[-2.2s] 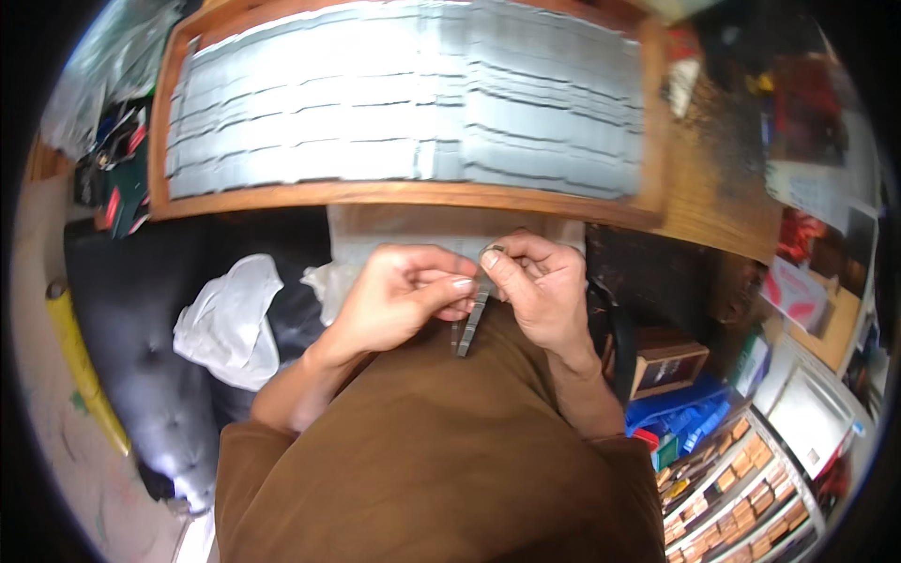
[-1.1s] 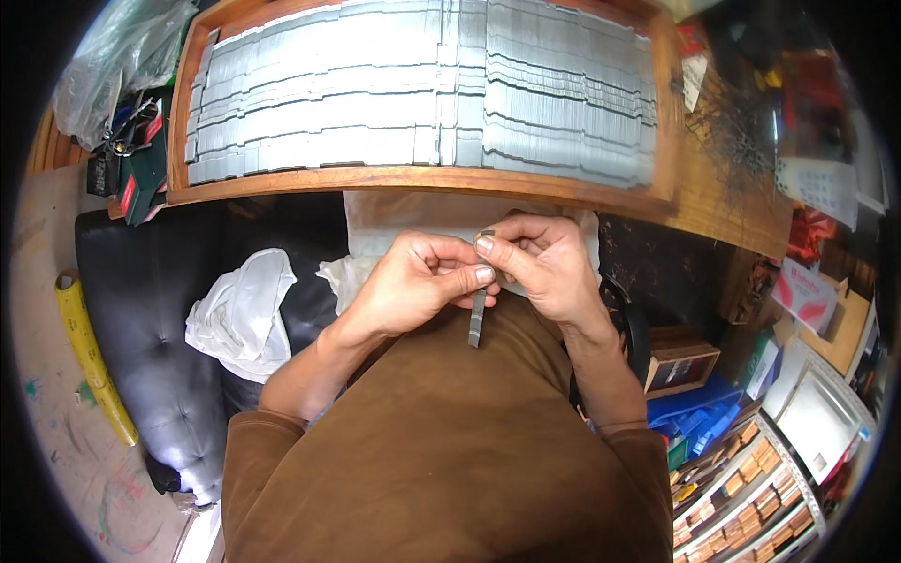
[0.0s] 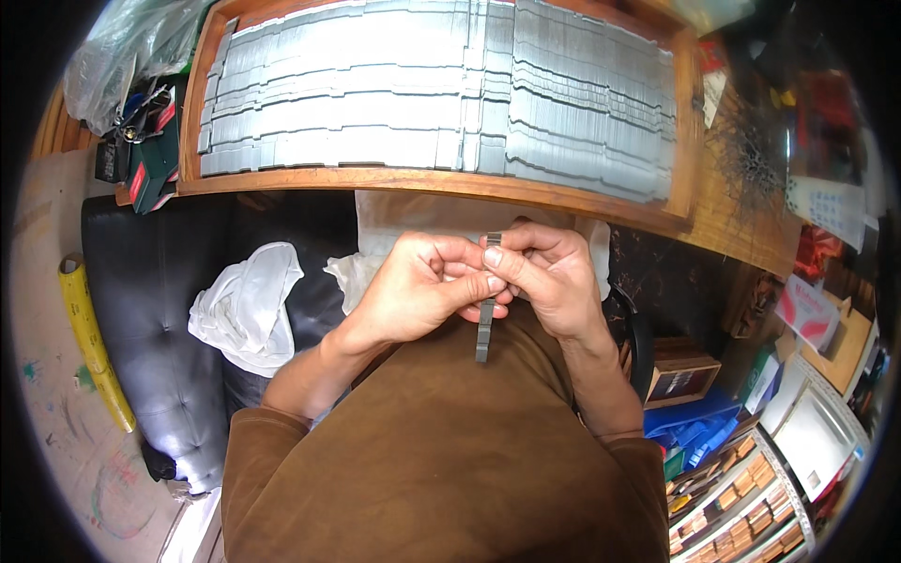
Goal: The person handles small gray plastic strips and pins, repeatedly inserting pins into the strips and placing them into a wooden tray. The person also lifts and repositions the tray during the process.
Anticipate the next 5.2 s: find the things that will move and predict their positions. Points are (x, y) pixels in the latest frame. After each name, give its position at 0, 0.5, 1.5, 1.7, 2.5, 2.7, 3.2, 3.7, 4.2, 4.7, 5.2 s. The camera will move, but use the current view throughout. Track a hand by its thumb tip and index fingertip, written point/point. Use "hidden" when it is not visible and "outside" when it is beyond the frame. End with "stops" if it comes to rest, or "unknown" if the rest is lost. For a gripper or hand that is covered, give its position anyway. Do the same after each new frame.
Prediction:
bundle of thin gray metal strips: (487, 300) (489, 300) (486, 303) (486, 303) (485, 303) (485, 303) (485, 302) (489, 306) (486, 293) (491, 304) (484, 276)
right hand: (494, 251)/(485, 250) (494, 253)/(487, 255) (500, 254)/(500, 232) (501, 256)/(501, 233) (502, 257)/(504, 233) (504, 257)/(506, 233) (507, 253)/(504, 241) (509, 251)/(505, 252) (811, 242)/(798, 255) (508, 255)/(501, 257) (498, 221)/(491, 216)

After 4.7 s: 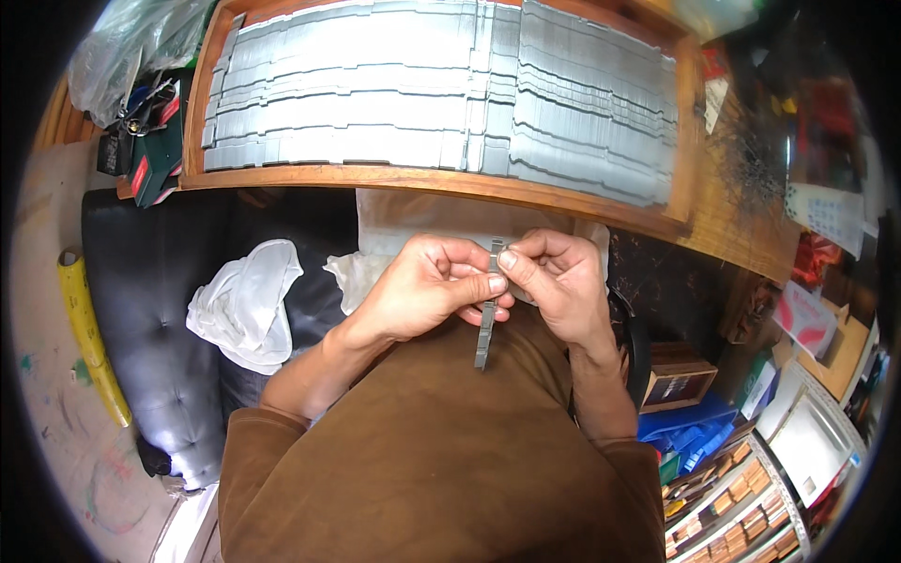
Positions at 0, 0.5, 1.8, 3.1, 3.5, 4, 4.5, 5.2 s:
bundle of thin gray metal strips: (490, 305) (483, 277) (485, 307) stops
left hand: (501, 276)/(507, 280) (496, 238)/(502, 248) unknown
right hand: (508, 257)/(501, 259) (499, 223)/(491, 217) (495, 257)/(489, 254) (498, 260)/(498, 241) (498, 261)/(497, 240) (498, 260)/(497, 240) (499, 260)/(498, 239) (505, 258)/(500, 257)

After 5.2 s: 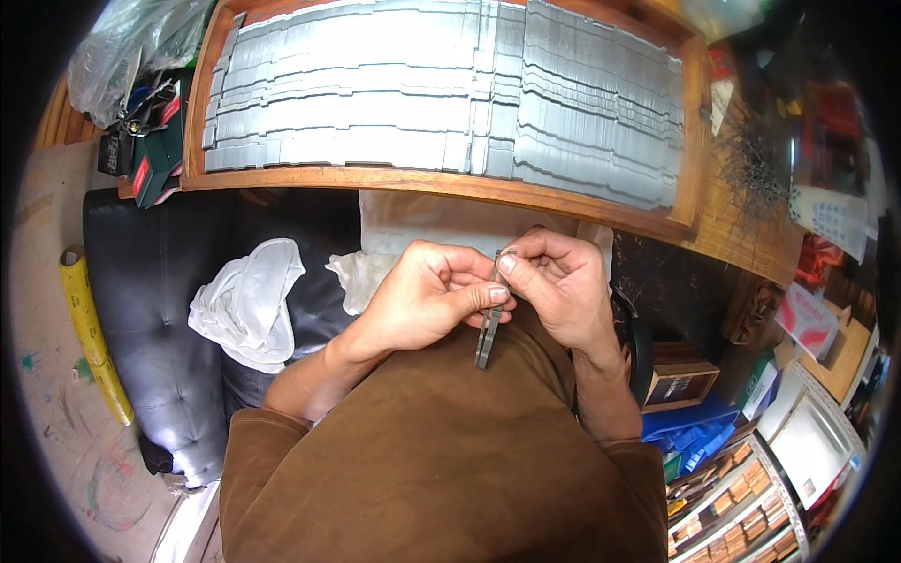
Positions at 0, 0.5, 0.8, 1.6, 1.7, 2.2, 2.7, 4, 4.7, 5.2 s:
bundle of thin gray metal strips: (493, 310) (533, 309) (721, 306) (501, 301) (500, 290) (496, 301) (493, 309) outside outside outside
left hand: (504, 287)/(512, 284) (491, 271)/(496, 262) (508, 278)/(514, 269) (517, 282)/(522, 281) (515, 265)/(519, 265) (508, 279)/(517, 275) (507, 287)/(516, 283) (439, 260)/(399, 158) (409, 155)/(363, 102) (407, 149)/(372, 103)
right hand: (508, 260)/(502, 259) (552, 261)/(547, 265) (771, 268)/(760, 271) (515, 248)/(509, 246) (510, 239)/(502, 237) (502, 252)/(494, 252) (498, 263)/(493, 264) unknown

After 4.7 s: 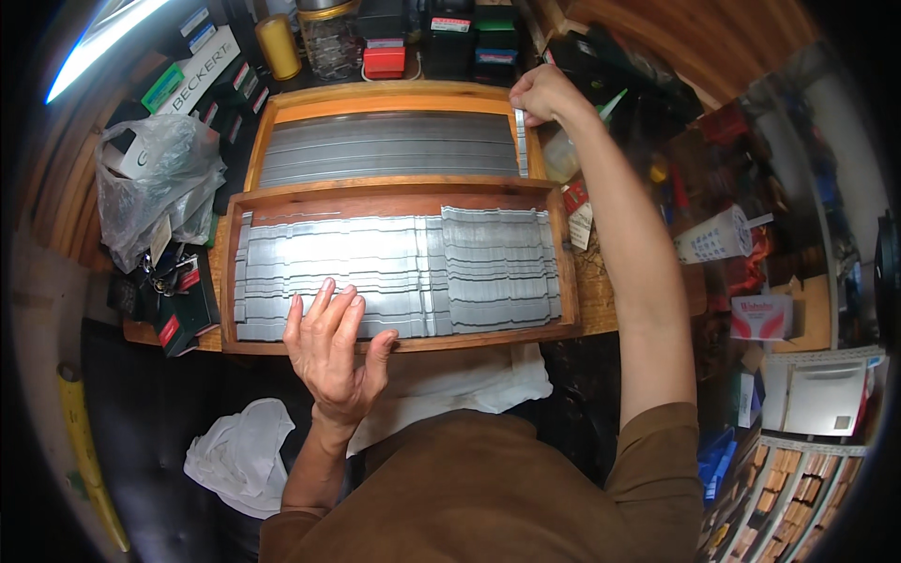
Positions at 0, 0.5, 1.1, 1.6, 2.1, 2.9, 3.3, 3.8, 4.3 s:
left hand: (390, 330)/(360, 300) (390, 326)/(365, 299) (387, 325)/(368, 301) (380, 324)/(368, 300) (381, 324)/(369, 300) (380, 324)/(371, 302) (339, 354)/(318, 335) (283, 344)/(254, 314) (282, 344)/(256, 315)
right hand: (511, 100)/(512, 101) (522, 113)/(517, 101) (520, 112)/(521, 108) (476, 66)/(503, 91) (484, 75)/(510, 102) (477, 111)/(496, 138) (305, 177)/(308, 175) (251, 178)/(242, 181) (240, 183)/(242, 174)

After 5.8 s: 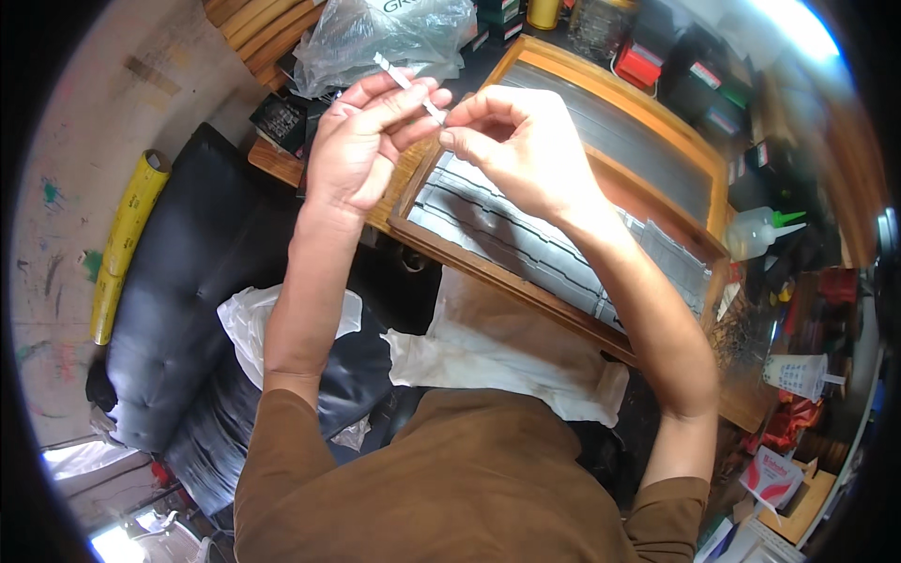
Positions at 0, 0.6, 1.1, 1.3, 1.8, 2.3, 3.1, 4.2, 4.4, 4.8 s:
narrow bundle of gray metal strips: (412, 91) (502, 154) (493, 151) (493, 145) (473, 148) (519, 299) hidden hidden hidden hidden
bundle of thin gray metal strips: hidden (444, 166) (444, 166) (444, 166) (431, 145) (488, 312) (574, 398) (572, 399) (574, 406) (570, 411)
left hand: (408, 86)/(413, 76) (435, 186)/(429, 150) (434, 188)/(434, 151) (436, 175)/(433, 143) (450, 119)/(454, 105) (460, 266)/(469, 248) (586, 384)/(584, 375) (582, 386)/(581, 373) (583, 395)/(589, 376) (580, 399)/(584, 388)
right hand: (444, 137)/(454, 131) (528, 171)/(527, 173) (508, 158)/(510, 161) (509, 157)/(507, 157) (500, 164)/(498, 162) (558, 345)/(565, 329) (538, 450)/(542, 440) (643, 438)/(632, 411) (684, 423)/(663, 396) (644, 406)/(639, 382)

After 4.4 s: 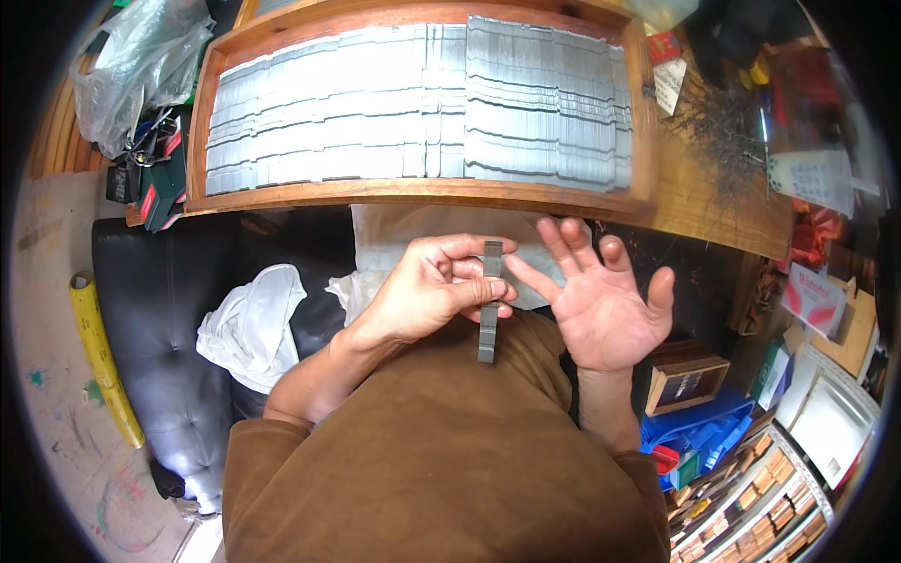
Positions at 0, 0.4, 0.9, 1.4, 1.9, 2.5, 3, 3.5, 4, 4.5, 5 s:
bundle of thin gray metal strips: (490, 301) (488, 309) (500, 290) (515, 293) (526, 309) (497, 275) (481, 279) (467, 296) (464, 287) stops
white wiping cloth: (458, 225) (458, 225) (458, 225) (461, 241) (461, 248) (408, 221) stops
left hand: (503, 280)/(512, 248) (503, 286)/(511, 266) (511, 285)/(515, 271) (527, 287)/(529, 277) (535, 305)/(542, 298) (504, 257)/(510, 254) (494, 246)/(499, 257) (479, 268)/(486, 273) stops
right hand: (669, 280)/(612, 250) (596, 269)/(575, 237) (538, 231)/(529, 245) (573, 262)/(565, 249) (542, 245)/(542, 236) (602, 266)/(608, 263) (487, 225)/(480, 233) (478, 248)/(470, 233) (475, 245)/(476, 229) (477, 244)/(477, 231) (481, 241)/(480, 236)

